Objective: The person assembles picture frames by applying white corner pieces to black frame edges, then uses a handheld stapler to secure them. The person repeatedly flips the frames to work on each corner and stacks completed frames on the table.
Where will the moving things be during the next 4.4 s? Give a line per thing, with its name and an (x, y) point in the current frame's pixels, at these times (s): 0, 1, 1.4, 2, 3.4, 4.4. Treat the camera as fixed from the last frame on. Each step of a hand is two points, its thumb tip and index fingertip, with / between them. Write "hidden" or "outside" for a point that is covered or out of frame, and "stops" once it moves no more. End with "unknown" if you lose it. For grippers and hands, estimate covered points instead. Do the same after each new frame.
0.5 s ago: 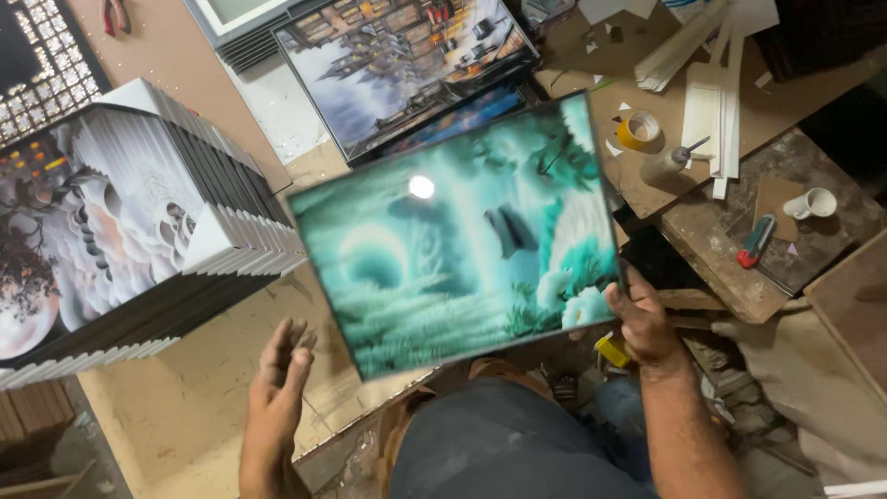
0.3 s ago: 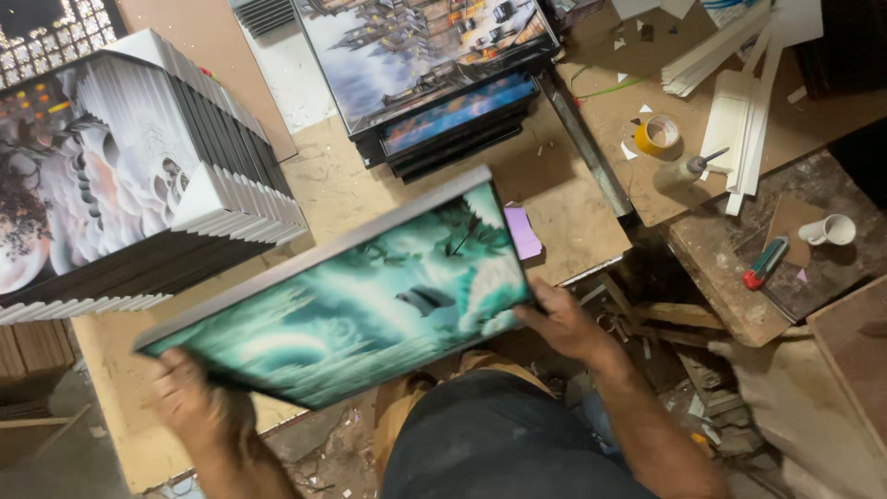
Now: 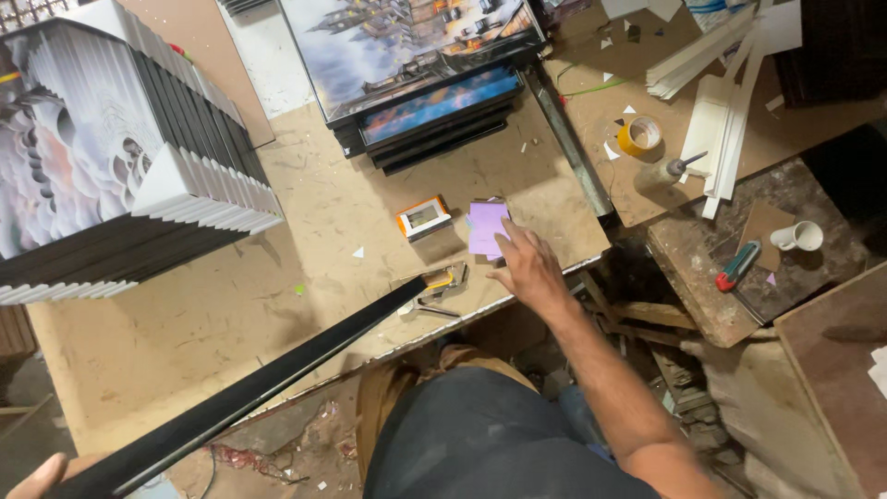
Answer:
black-framed green ship picture: (243, 395) (158, 449) (152, 453) (172, 445) (170, 461) (223, 374)
white cardboard corner piece: hidden (492, 217) (440, 208) (223, 392) (130, 485) (335, 339)
yellow and metal stapler: (442, 280) (442, 280) (442, 280) (442, 280) (442, 280) (402, 320)
left hand: (102, 449)/(75, 420) (175, 446)/(122, 422) (198, 419)/(142, 399) (207, 425)/(135, 405) outside/(100, 473) (354, 344)/(341, 343)
right hand: (486, 277)/(492, 236) (486, 243)/(488, 229) (475, 217)/(474, 210) (298, 359)/(279, 346) (258, 361)/(279, 361) (400, 335)/(404, 315)

